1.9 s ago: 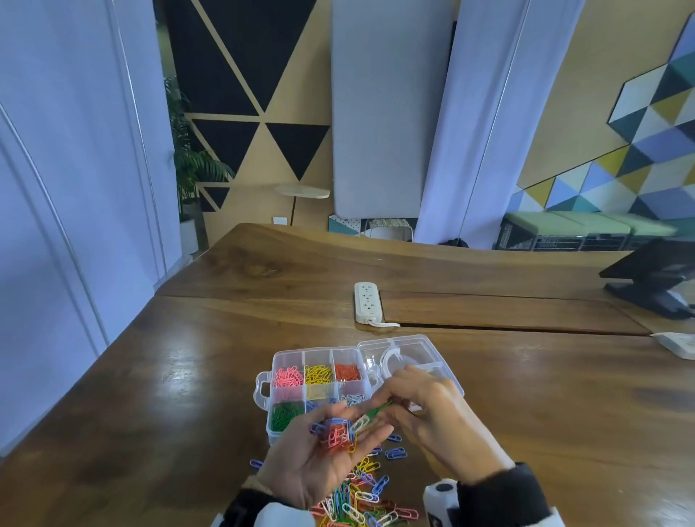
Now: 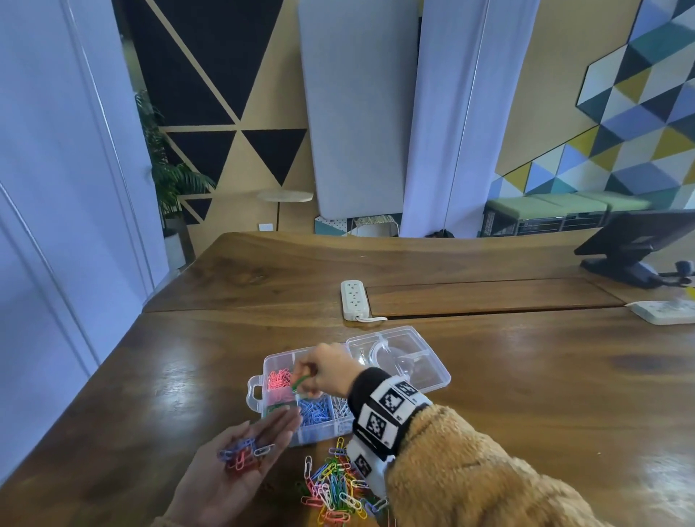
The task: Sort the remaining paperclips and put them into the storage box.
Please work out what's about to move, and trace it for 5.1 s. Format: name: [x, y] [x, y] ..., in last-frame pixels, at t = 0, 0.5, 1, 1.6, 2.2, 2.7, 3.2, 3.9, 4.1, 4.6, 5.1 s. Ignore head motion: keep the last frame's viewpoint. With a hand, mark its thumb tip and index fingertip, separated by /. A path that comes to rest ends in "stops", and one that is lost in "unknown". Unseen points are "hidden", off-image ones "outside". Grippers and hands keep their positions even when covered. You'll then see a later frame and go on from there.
handful of mixed paperclips: hidden [245, 434] [262, 425] [297, 424] [291, 425] [293, 433] [229, 432] [266, 415] [272, 416] [269, 416] [267, 411]
right hand: [303, 382]/[296, 382] [286, 373]/[276, 381] [279, 417]/[272, 410] [302, 396]/[290, 394] [305, 405]/[294, 404] [301, 420]/[298, 417] [313, 390]/[304, 391] [281, 399]/[266, 389] [287, 392]/[275, 385] [293, 402]/[288, 400] [287, 408]/[274, 386]

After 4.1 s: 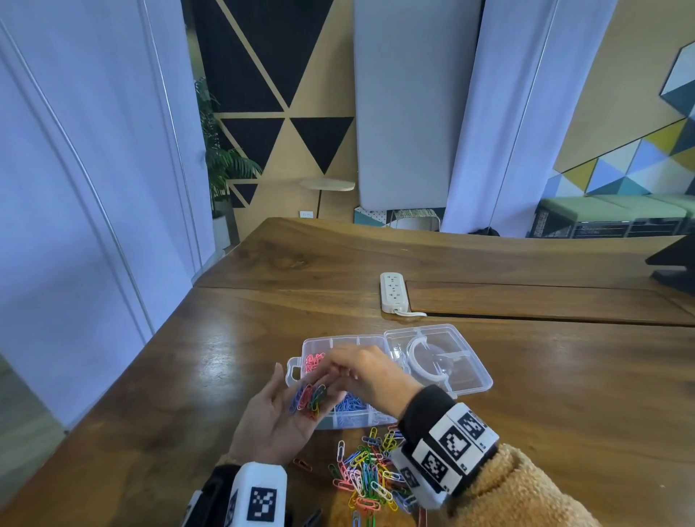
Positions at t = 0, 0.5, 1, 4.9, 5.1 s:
handful of mixed paperclips: [309, 398] [309, 398] [307, 392] [279, 374] [290, 376]
left hand: [272, 368]/[321, 374] [305, 381]/[339, 378] [293, 356]/[337, 366] [265, 348]/[304, 353] [271, 346]/[317, 353]
right hand: [326, 377]/[316, 369] [332, 387]/[327, 384] [325, 392]/[314, 369] [366, 352]/[358, 352] [369, 367]/[355, 360]

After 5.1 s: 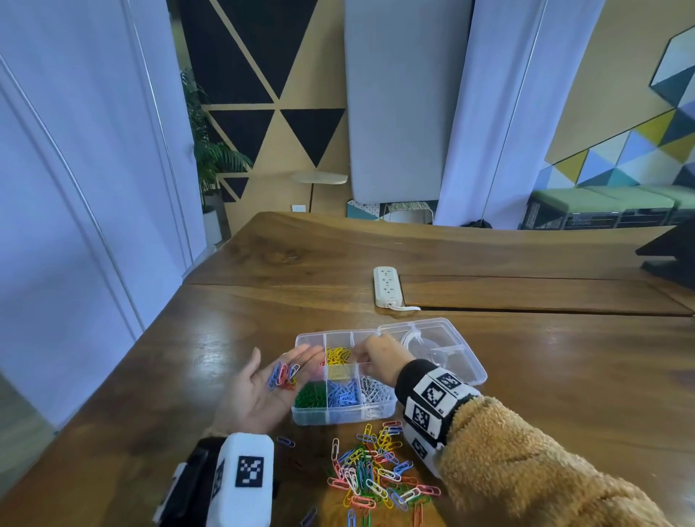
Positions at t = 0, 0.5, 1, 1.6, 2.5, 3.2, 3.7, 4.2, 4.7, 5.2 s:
clear compartment storage box: [342, 376] [350, 393] stops
handful of mixed paperclips: [282, 375] [316, 385] [328, 393] [329, 388] [340, 388] [329, 386] [341, 389] [337, 392] [283, 393] [288, 388]
left hand: [263, 345]/[310, 350] [292, 351]/[344, 362] [305, 340]/[354, 368] [332, 363]/[359, 366] [341, 360]/[364, 366] [296, 346]/[353, 369] [313, 340]/[374, 374] [329, 352]/[363, 361] [270, 357]/[310, 361] [275, 352]/[318, 359]
right hand: [363, 363]/[349, 356] [361, 355]/[353, 352] [333, 382]/[320, 378] [344, 375]/[339, 375] [350, 371]/[353, 371] [356, 337]/[350, 341] [362, 370]/[353, 368] [355, 359]/[351, 364] [353, 366]/[352, 367] [362, 376]/[352, 374]

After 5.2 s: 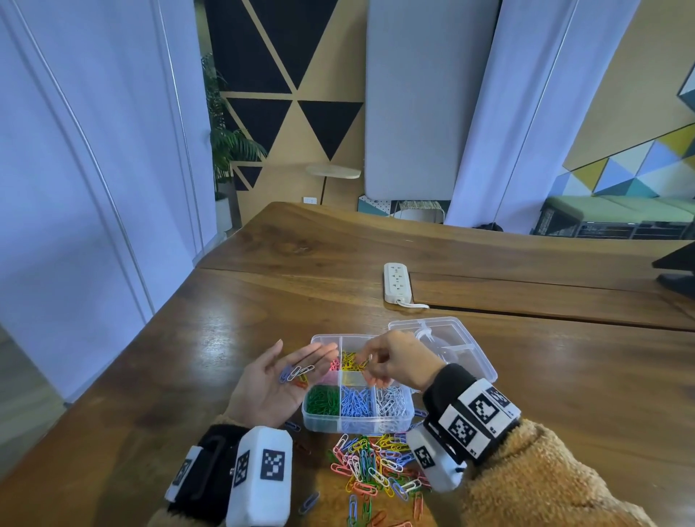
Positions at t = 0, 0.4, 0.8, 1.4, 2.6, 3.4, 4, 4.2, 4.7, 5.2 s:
handful of mixed paperclips: [298, 374] [283, 368] [318, 373] [340, 377] [319, 376] [302, 365] [287, 363] [281, 364] [275, 362] [311, 363]
pink paperclip: hidden hidden hidden hidden hidden hidden [381, 350] [387, 333] [326, 348] hidden
left hand: [286, 339]/[328, 348] [282, 360]/[314, 343] [290, 331]/[347, 355] [312, 331]/[358, 347] [319, 339]/[348, 345] [307, 359]/[325, 331] [292, 358]/[308, 330] [284, 360]/[301, 330] [285, 382]/[298, 342] [285, 337]/[333, 346]
right hand: [370, 368]/[360, 365] [389, 350]/[379, 350] [378, 324]/[368, 319] [331, 366]/[328, 363] [323, 375]/[325, 362] [379, 341]/[376, 340] [380, 350]/[380, 345] [388, 343]/[383, 341] [340, 336]/[327, 335] [349, 339]/[338, 340]

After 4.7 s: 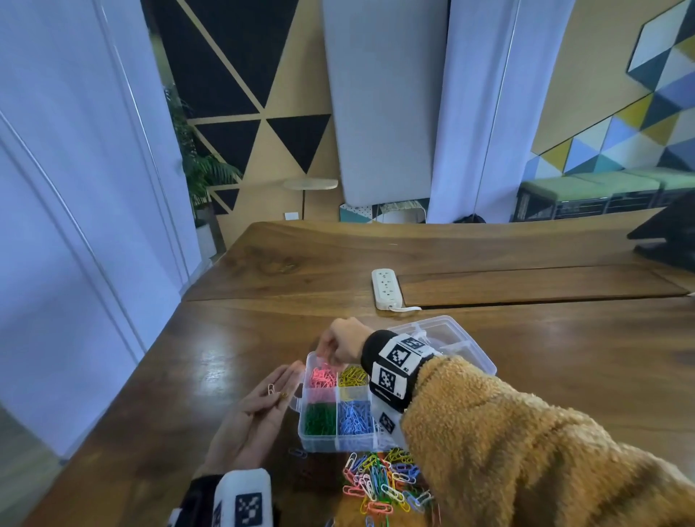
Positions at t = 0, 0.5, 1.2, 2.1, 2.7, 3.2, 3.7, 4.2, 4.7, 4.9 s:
handful of mixed paperclips: [271, 390] [309, 385] [324, 389] hidden hidden hidden hidden hidden hidden hidden
pile of colored paperclips: [382, 481] [382, 481] [382, 481] [382, 481] [382, 481] [382, 481] [384, 491] [378, 490] [392, 497] [390, 498]
left hand: [284, 411]/[293, 365] [279, 362]/[329, 364] [331, 397]/[349, 367] [371, 333]/[382, 381] [311, 437]/[313, 424] [292, 442]/[291, 421] outside/[331, 466] outside/[339, 444] outside/[291, 440] outside/[302, 441]
right hand: [335, 353]/[323, 353] [343, 356]/[333, 358] [360, 363]/[347, 359] [410, 371]/[400, 369] [394, 358]/[387, 367] [431, 452]/[415, 409] [416, 522]/[392, 460] [411, 521]/[376, 461] outside/[399, 448] outside/[390, 447]

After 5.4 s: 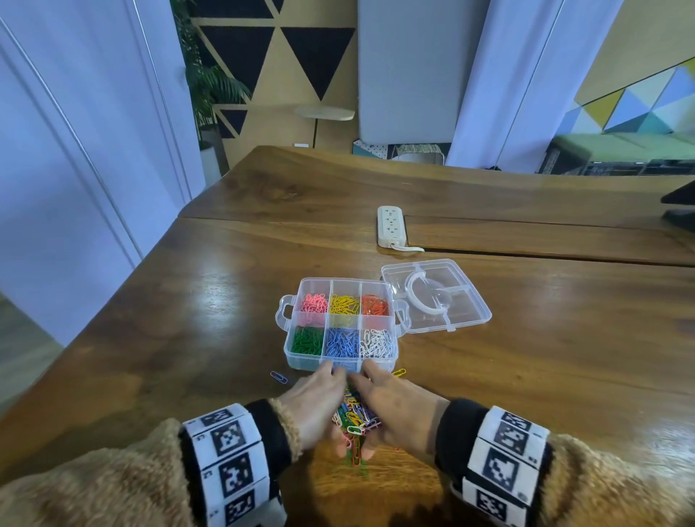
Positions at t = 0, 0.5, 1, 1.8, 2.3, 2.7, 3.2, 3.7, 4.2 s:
pile of colored paperclips: [355, 416] [369, 421] [365, 415] stops
small bunch of mixed paperclips: hidden [368, 394] [382, 366] [349, 356] [359, 361] [360, 368] [357, 375] [296, 348] [315, 333]
yellow paperclip: hidden hidden hidden [361, 348] [363, 353] [368, 350] [373, 325] [353, 284] hidden
left hand: [338, 434]/[346, 375] [346, 409]/[349, 398] [339, 349]/[346, 322] [362, 327]/[383, 321] [367, 322]/[399, 331] [378, 321]/[407, 333] [364, 337]/[400, 338] [305, 323]/[338, 312] [281, 292]/[346, 309]
right hand: [366, 449]/[350, 381] [372, 398]/[357, 385] [373, 371]/[372, 365] [363, 359]/[333, 336] [372, 359]/[356, 343] [372, 357]/[355, 335] [373, 337]/[370, 332] [362, 278]/[353, 283] [326, 327]/[314, 314]

